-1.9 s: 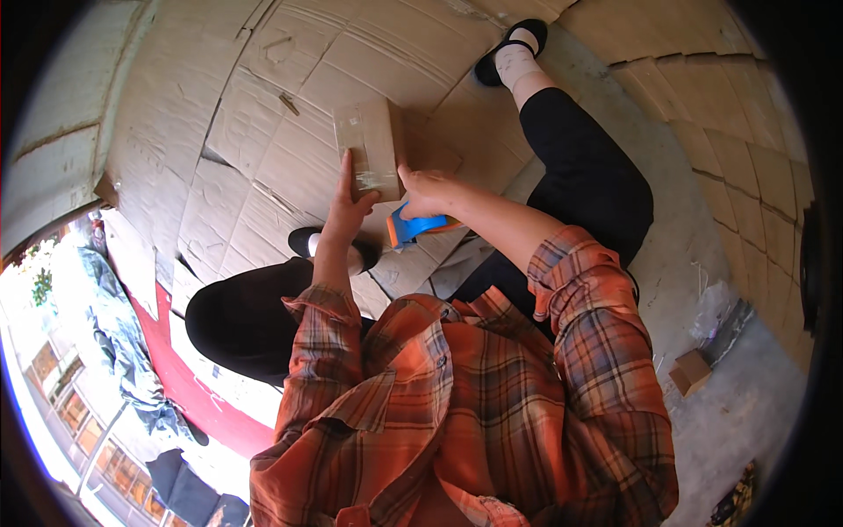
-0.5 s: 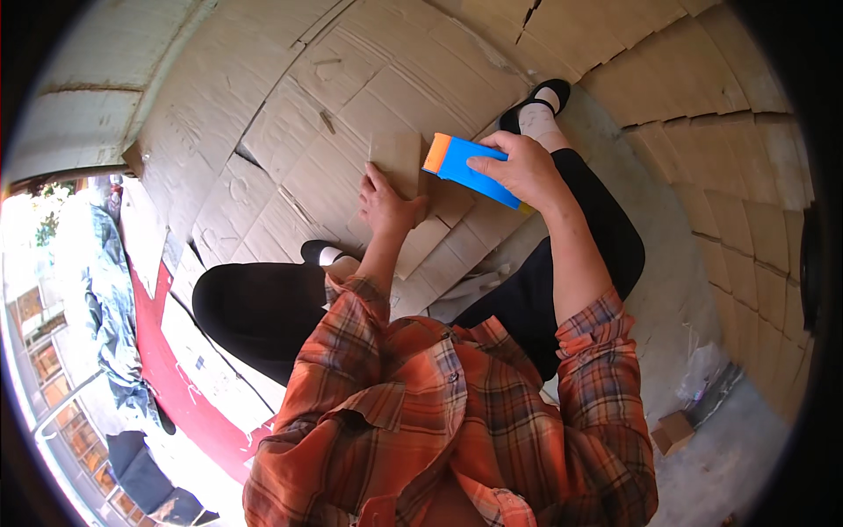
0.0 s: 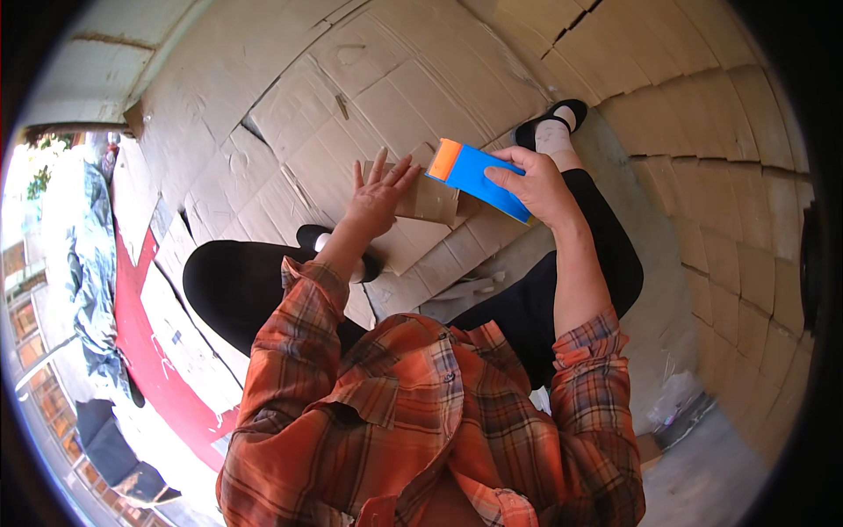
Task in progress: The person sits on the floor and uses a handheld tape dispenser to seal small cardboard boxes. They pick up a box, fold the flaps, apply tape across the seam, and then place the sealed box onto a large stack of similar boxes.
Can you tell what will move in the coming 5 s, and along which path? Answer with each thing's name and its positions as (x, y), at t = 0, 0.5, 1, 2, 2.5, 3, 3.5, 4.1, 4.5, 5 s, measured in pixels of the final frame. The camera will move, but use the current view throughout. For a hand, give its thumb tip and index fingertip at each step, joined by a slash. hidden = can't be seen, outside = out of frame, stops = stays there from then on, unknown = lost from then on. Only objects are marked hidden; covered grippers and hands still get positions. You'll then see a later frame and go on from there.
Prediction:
blue and orange tape dispenser: (477, 178) (454, 196) (448, 203) (442, 205) (440, 203) (439, 201) (442, 200) (445, 200) (443, 198) (470, 202)
small taped cardboard box: (429, 192) (388, 187) (388, 187) (388, 187) (388, 187) (388, 187) (388, 187) (389, 189) (392, 188) (405, 191)
left hand: (393, 206)/(413, 163) (387, 171)/(410, 179) (400, 184)/(403, 188) (346, 178)/(345, 185) (345, 176)/(345, 183) (372, 178)/(374, 185) (363, 185)/(369, 183) (351, 186)/(378, 182) (379, 194)/(359, 184) (418, 226)/(391, 175)
right hand: (490, 172)/(491, 161) (474, 190)/(469, 172) (461, 204)/(473, 201) (448, 201)/(470, 201) (441, 200)/(467, 198) (439, 197)/(466, 195) (443, 194)/(473, 194) (443, 193)/(474, 194) (443, 192)/(473, 193) (477, 199)/(493, 198)

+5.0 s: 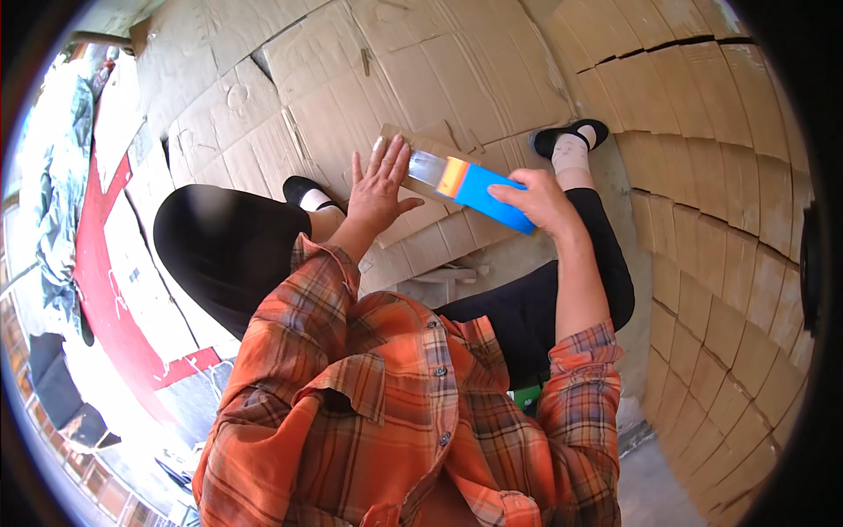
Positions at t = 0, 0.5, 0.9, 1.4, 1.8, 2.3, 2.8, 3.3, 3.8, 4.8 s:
blue and orange tape dispenser: (485, 192) (506, 204) (506, 204) (537, 228) (520, 217) (496, 203) (479, 208) (455, 241) (452, 252) (464, 232)
left hand: (420, 203)/(406, 145) (420, 200)/(409, 146) (469, 217)/(472, 165) unknown
right hand: (494, 192)/(507, 194) (513, 204)/(526, 208) (512, 203)/(533, 210) (546, 231)/(557, 233) (523, 219)/(535, 214) (497, 200)/(510, 198) (479, 200)/(492, 194) (452, 227)/(472, 176) (448, 235)/(460, 216) (450, 205)/(466, 203)

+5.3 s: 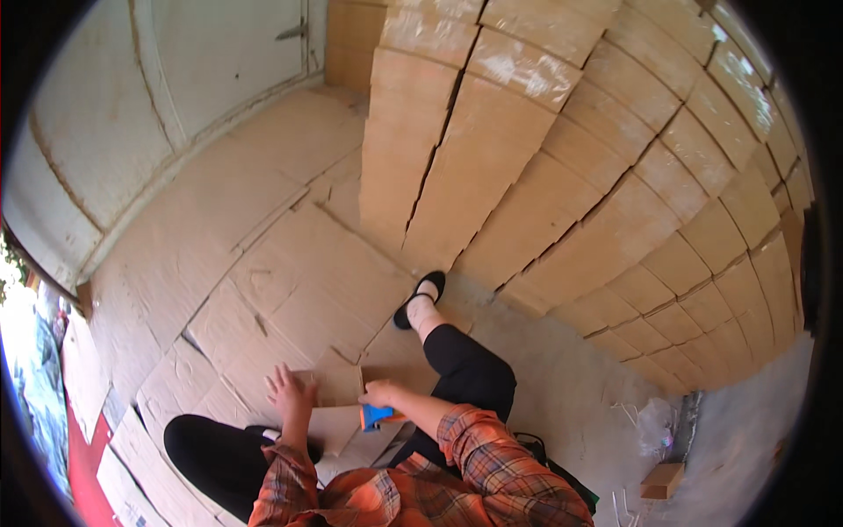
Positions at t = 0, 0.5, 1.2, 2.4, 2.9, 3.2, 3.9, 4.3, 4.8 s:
blue and orange tape dispenser: (378, 416) (381, 410) (378, 388) (376, 378) (372, 382) (369, 379) (362, 388) (372, 378) (387, 367)
small taped cardboard box: (329, 387) (329, 390) (305, 95) outside outside outside hidden hidden hidden
left hand: (318, 388)/(287, 367) (325, 397)/(318, 366) (257, 187)/(183, 99) outside (578, 15)/outside (567, 26)/outside (509, 72)/(503, 21) (322, 306)/(311, 286) (323, 416)/(314, 408)
right hand: (358, 402)/(369, 395) (364, 401)/(373, 389) (363, 376)/(366, 361) (370, 369)/(368, 345) (367, 373)/(363, 349) (363, 370)/(364, 352) (359, 380)/(354, 353) (367, 374)/(365, 354) (382, 358)/(388, 342)

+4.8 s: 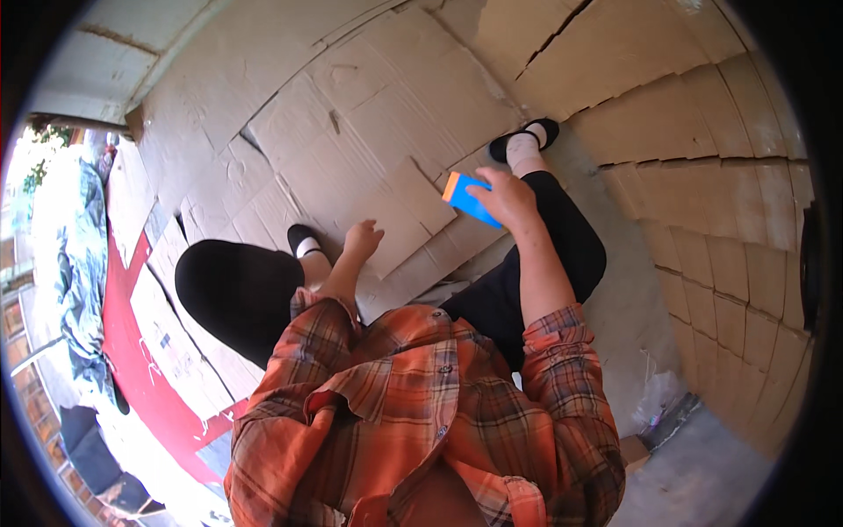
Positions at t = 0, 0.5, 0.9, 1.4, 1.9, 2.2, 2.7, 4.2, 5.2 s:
blue and orange tape dispenser: (472, 199) (458, 204) (457, 204) (474, 188) (481, 183) (450, 202) (444, 242) (445, 243) (451, 246)
small folding cardboard box: (402, 217) (385, 209) (393, 209) (401, 152) (401, 199) (397, 238) (405, 227) stops
left hand: (380, 232)/(372, 222) (368, 229)/(352, 201) (362, 233)/(349, 211) (366, 193)/(360, 197) (352, 206)/(363, 200) (365, 200)/(379, 203) (413, 205)/(396, 194) (416, 215)/(406, 201) (417, 211)/(409, 196)
right hand: (470, 187)/(481, 171) (459, 197)/(470, 181) (455, 197)/(463, 182) (474, 180)/(475, 163) (482, 175)/(485, 170) (441, 200)/(460, 196) (411, 237)/(434, 226) (416, 233)/(439, 227) (421, 232)/(445, 232)

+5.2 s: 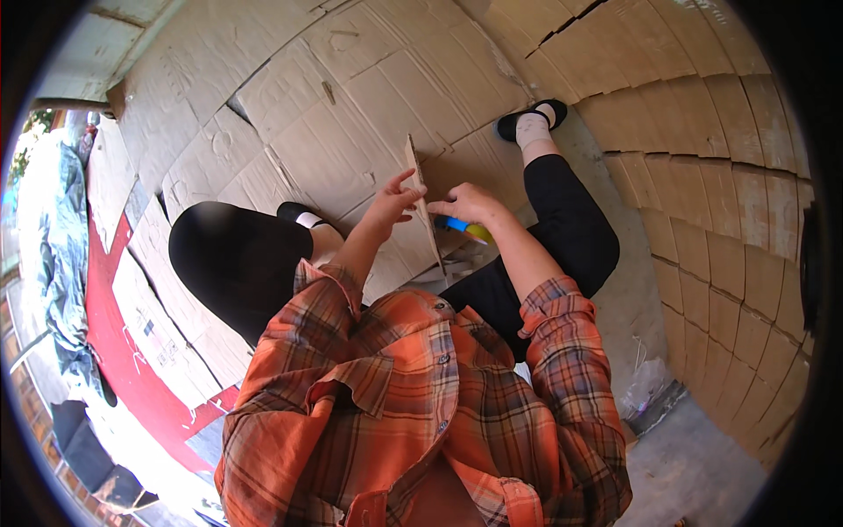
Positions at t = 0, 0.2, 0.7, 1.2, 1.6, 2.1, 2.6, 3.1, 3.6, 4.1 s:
blue and orange tape dispenser: (457, 225) (454, 225) (462, 219) (471, 212) (445, 216) stops
small folding cardboard box: (424, 204) (423, 204) (429, 204) (430, 180) (405, 182) (411, 186) (403, 186) stops
left hand: (423, 187)/(413, 171) (419, 177)/(411, 165) (422, 196)/(408, 160) (392, 182)/(395, 151) (378, 184)/(372, 146) (395, 174)/(406, 143) (404, 235)/(418, 177) (409, 206)/(413, 151) (407, 189)/(412, 160) (429, 173)/(427, 161)
right hand: (427, 210)/(451, 210) (426, 211)/(447, 208) (434, 216)/(450, 212) (460, 188)/(468, 193) (433, 189)/(444, 195) (432, 190)/(445, 197) (430, 189)/(444, 198) (431, 189)/(446, 198) (428, 191)/(446, 199) (424, 191)/(448, 198)

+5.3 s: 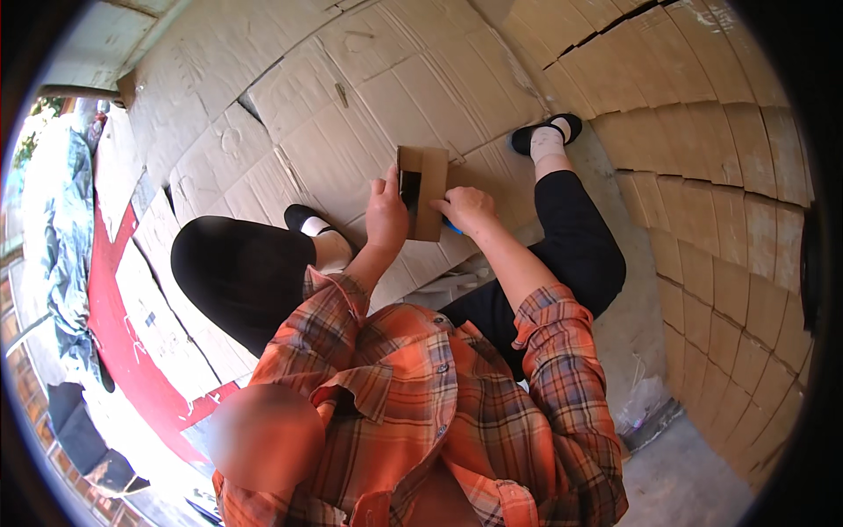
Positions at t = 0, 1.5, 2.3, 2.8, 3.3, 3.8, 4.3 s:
blue and orange tape dispenser: (452, 224) (433, 165) (437, 169) (441, 173) (440, 175) (448, 179) (446, 179)
small folding cardboard box: (421, 192) (416, 207) (408, 208) stops
left hand: (399, 197)/(394, 165) (421, 209)/(430, 189) (394, 153)/(402, 159) (399, 164)/(400, 166) (396, 167)/(395, 174) (407, 171)/(406, 179) (407, 176)/(408, 172)
right hand: (434, 204)/(450, 206) (444, 166)/(447, 152) (452, 170)/(452, 169) (454, 170)/(458, 167) (452, 172)/(457, 170) (458, 177)/(467, 176) (451, 174)/(463, 173)

